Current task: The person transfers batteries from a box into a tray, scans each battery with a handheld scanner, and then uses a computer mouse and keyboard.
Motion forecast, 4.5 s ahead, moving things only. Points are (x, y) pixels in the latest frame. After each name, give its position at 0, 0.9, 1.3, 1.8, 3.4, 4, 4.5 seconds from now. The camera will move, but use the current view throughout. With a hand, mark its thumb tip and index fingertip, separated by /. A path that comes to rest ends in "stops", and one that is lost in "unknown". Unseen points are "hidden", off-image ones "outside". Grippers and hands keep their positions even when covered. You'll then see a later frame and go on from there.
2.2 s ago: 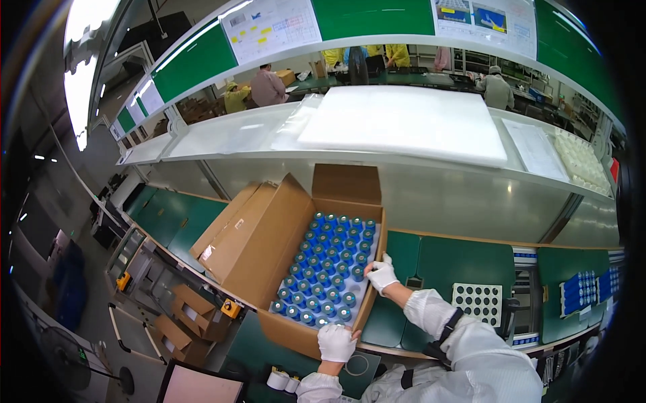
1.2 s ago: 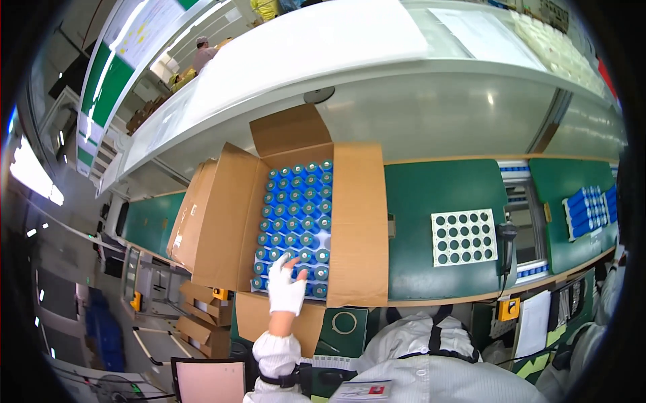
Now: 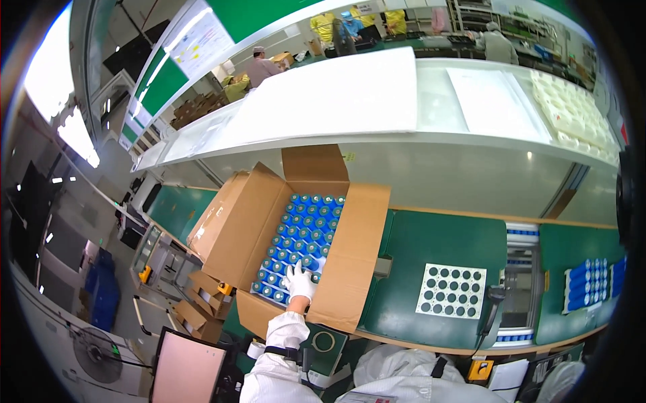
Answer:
blue cylindrical battery: (314, 277) (401, 319) (436, 277) (437, 266) stops
blue cylindrical battery: hidden hidden hidden hidden (454, 289) (461, 267) (459, 270)
left hand: (317, 279)/(310, 274) (392, 343)/(383, 316) (308, 301)/(304, 286) (310, 292)/(303, 288) (398, 320)/(398, 298) (315, 274)/(303, 256) (310, 293)/(306, 283)
right hand: (547, 346)/(559, 327) (423, 307)/(410, 304) (425, 281)/(439, 270) (427, 269)/(439, 259) (447, 289)/(454, 285) (455, 274)/(463, 260) (452, 275)/(461, 263)

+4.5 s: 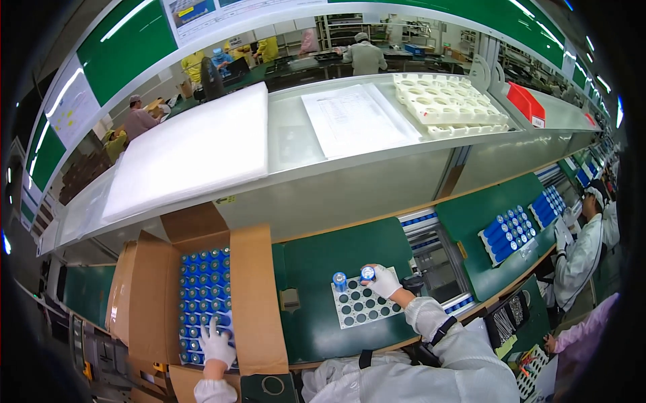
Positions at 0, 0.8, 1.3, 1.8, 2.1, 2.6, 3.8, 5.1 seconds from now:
blue cylindrical battery: hidden (211, 358) (296, 332) (366, 316) (383, 293) (393, 270) stops
blue cylindrical battery: hidden hidden hidden hidden hidden hidden (213, 322) (353, 294)
left hand: (236, 346)/(228, 337) (222, 367)/(208, 356) (264, 345)/(280, 336) (345, 330)/(353, 320) (344, 339)/(331, 317) (229, 337)/(209, 321) (196, 328)/(190, 327) (250, 345)/(241, 333)
right hand: (363, 282)/(367, 268) (360, 283)/(362, 268) (341, 338)/(332, 309) (365, 318)/(367, 303) (376, 297)/(382, 286) (387, 276)/(389, 263) (383, 275)/(387, 259) (347, 302)/(355, 290)

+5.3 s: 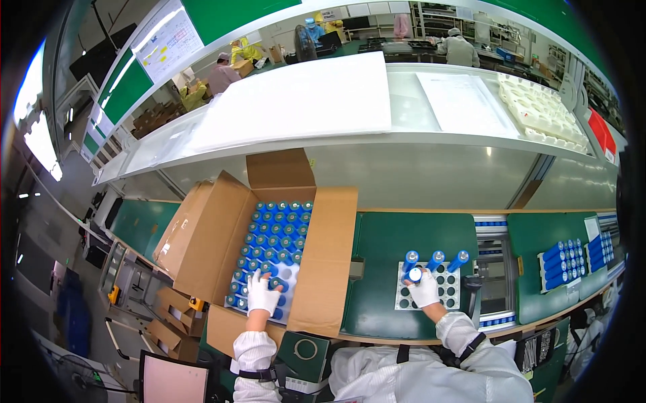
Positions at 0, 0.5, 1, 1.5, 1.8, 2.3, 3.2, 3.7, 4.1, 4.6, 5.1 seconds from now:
blue cylindrical battery: (276, 284) (274, 283) (276, 285) (403, 302) (430, 286) (432, 276) stops
blue cylindrical battery: hidden hidden hidden hidden hidden hidden (328, 286) (409, 300) (461, 280) (453, 274) (454, 273)
left hand: (281, 288)/(270, 274) (278, 290)/(267, 281) (259, 292)/(259, 284) (372, 295)/(392, 298) (380, 319)/(387, 313) (276, 309)/(263, 293) (291, 288)/(304, 278) (378, 291)/(396, 298) (286, 300)/(281, 287) (270, 316)/(252, 302) (249, 304)/(239, 292)
right hand: (406, 281)/(416, 273) (399, 279)/(409, 272) (400, 288)/(412, 273) (403, 312)/(411, 290) (421, 291)/(437, 281) (421, 280)/(436, 273) (403, 302)/(414, 276) (407, 312)/(413, 286) (453, 285)/(465, 275) (446, 278)/(457, 271) (444, 279)/(458, 268)

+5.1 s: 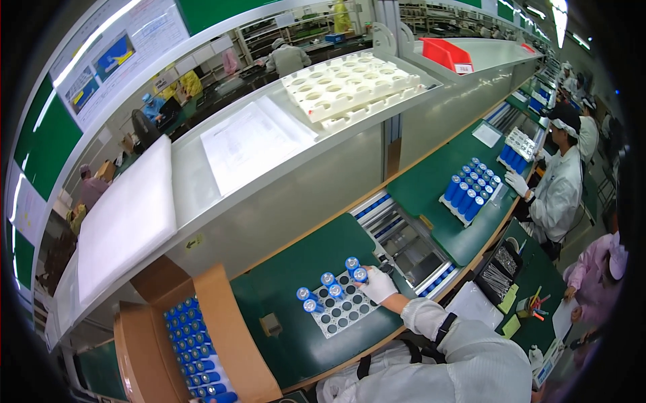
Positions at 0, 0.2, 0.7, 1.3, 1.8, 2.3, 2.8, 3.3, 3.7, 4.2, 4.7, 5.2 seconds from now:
blue cylindrical battery: hidden (211, 387) (307, 351) (329, 313) (331, 307) (325, 312) (318, 317) stops
blue cylindrical battery: hidden hidden hidden hidden hidden (203, 363) (235, 365) (329, 340) (351, 304) (352, 299) (350, 299) (347, 301)
left hand: (212, 401)/(199, 395) (200, 397)/(198, 385) (298, 368)/(297, 352) (218, 386)/(202, 379) (217, 364)/(198, 359) (210, 365)/(198, 364) (214, 382)/(221, 367) (324, 360)/(313, 345) (217, 380)/(201, 373) (219, 377)/(207, 377) (215, 378)/(204, 378) (191, 387)/(190, 383)
right hand: (355, 285)/(363, 267) (347, 307)/(349, 282) (306, 352)/(303, 338) (328, 324)/(325, 309) (330, 319)/(332, 302) (321, 323)/(329, 306) (320, 343)/(316, 320) (325, 340)/(325, 325) (347, 314)/(346, 299) (348, 310)/(348, 294) (344, 310)/(353, 291) (342, 311)/(350, 296)

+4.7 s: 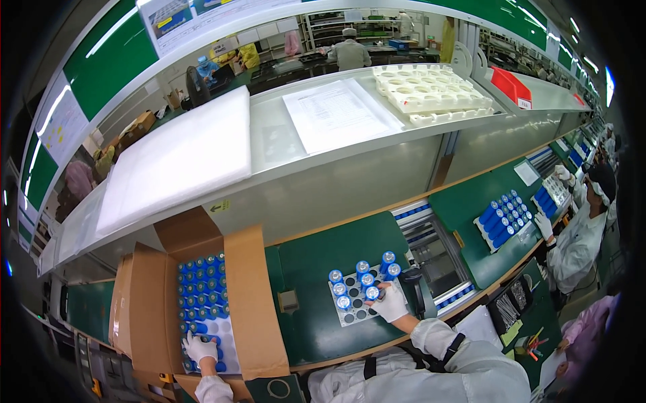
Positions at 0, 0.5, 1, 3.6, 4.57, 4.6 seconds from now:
blue cylindrical battery: (209, 340) (201, 336) (327, 326) (394, 285) stops
blue cylindrical battery: hidden hidden hidden (312, 338) (358, 335) (357, 335)
left hand: (212, 343)/(201, 341) (188, 347)/(187, 342) (293, 327)/(312, 320) (281, 343)/(293, 332) (328, 334)/(347, 332) (328, 333)/(348, 331)
right hand: (364, 304)/(378, 287) (363, 303)/(374, 291) (365, 318)/(372, 293) (388, 293)/(394, 282) (357, 349)/(355, 322) (356, 349)/(354, 324)

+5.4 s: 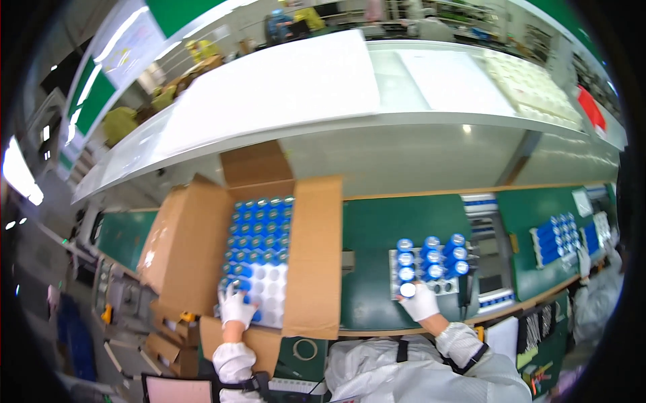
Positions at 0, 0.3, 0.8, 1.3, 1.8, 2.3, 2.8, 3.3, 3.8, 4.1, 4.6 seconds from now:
blue cylindrical battery: hidden hidden hidden (384, 321) (429, 300) (435, 286) (424, 286) (425, 287) (435, 285) stops
blue cylindrical battery: hidden hidden hidden hidden hidden (233, 281) (229, 269) (268, 284) (405, 314) (440, 310) (453, 299)
left hand: (255, 306)/(242, 294) (257, 320)/(233, 302) (237, 316)/(223, 306) (348, 323)/(366, 319) (364, 327)/(363, 320) (240, 283)/(226, 276) (234, 271)/(222, 265) (241, 289)/(248, 274) (378, 304)/(394, 303) (397, 308)/(404, 312) (365, 339)/(364, 313)
right hand: (396, 298)/(409, 288) (393, 297)/(410, 289) (392, 298)/(409, 289) (396, 336)/(397, 302) (420, 308)/(434, 296) (425, 292)/(438, 282) (414, 291)/(430, 283) (413, 291)/(431, 284) (422, 334)/(432, 299) (435, 319)/(445, 301) (449, 307)/(456, 292)

